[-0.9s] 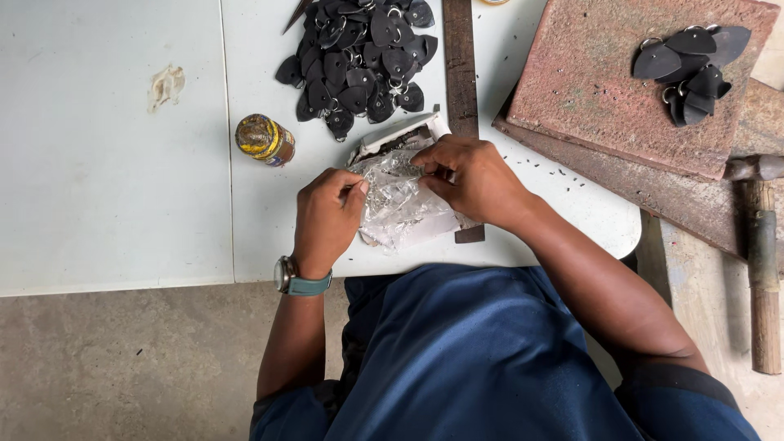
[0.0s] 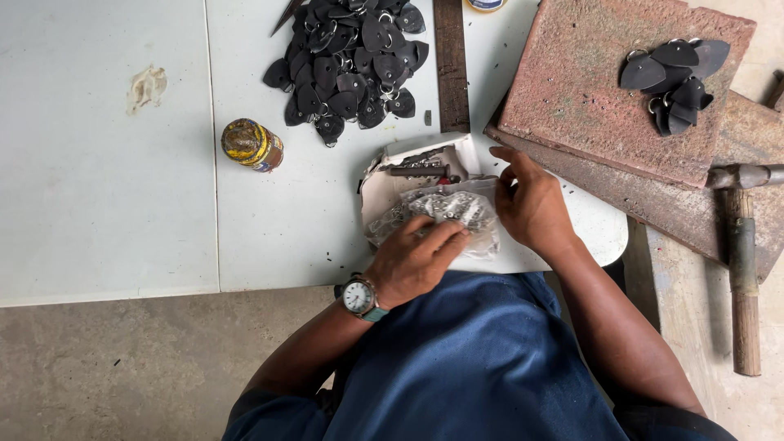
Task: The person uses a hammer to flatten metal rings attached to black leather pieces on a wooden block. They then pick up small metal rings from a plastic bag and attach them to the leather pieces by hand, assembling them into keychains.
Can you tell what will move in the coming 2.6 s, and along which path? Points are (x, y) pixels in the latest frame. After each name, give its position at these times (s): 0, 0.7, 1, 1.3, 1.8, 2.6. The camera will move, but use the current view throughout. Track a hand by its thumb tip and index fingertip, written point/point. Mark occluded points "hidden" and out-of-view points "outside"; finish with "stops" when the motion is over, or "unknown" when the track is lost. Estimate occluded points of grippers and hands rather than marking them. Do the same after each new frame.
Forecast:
clear plastic bag of small metal parts: (439, 220) (430, 221) (396, 225) (396, 229) (397, 238) (376, 226)
white cardboard box of hardware: (426, 194) (461, 205) stops
dark metal punch rod: (416, 172) (416, 172) (416, 172) (458, 176) (506, 215) (516, 225)
left hand: (455, 249)/(461, 233) (431, 254)/(437, 242) (382, 249)/(397, 240) (388, 269)/(393, 242) (425, 215)/(422, 204) (468, 231)/(472, 218)
right hand: (502, 184)/(497, 151) (531, 207)/(532, 180) (518, 198)/(524, 176) (473, 188)/(472, 168) (517, 232)/(517, 218) (509, 240)/(517, 206)

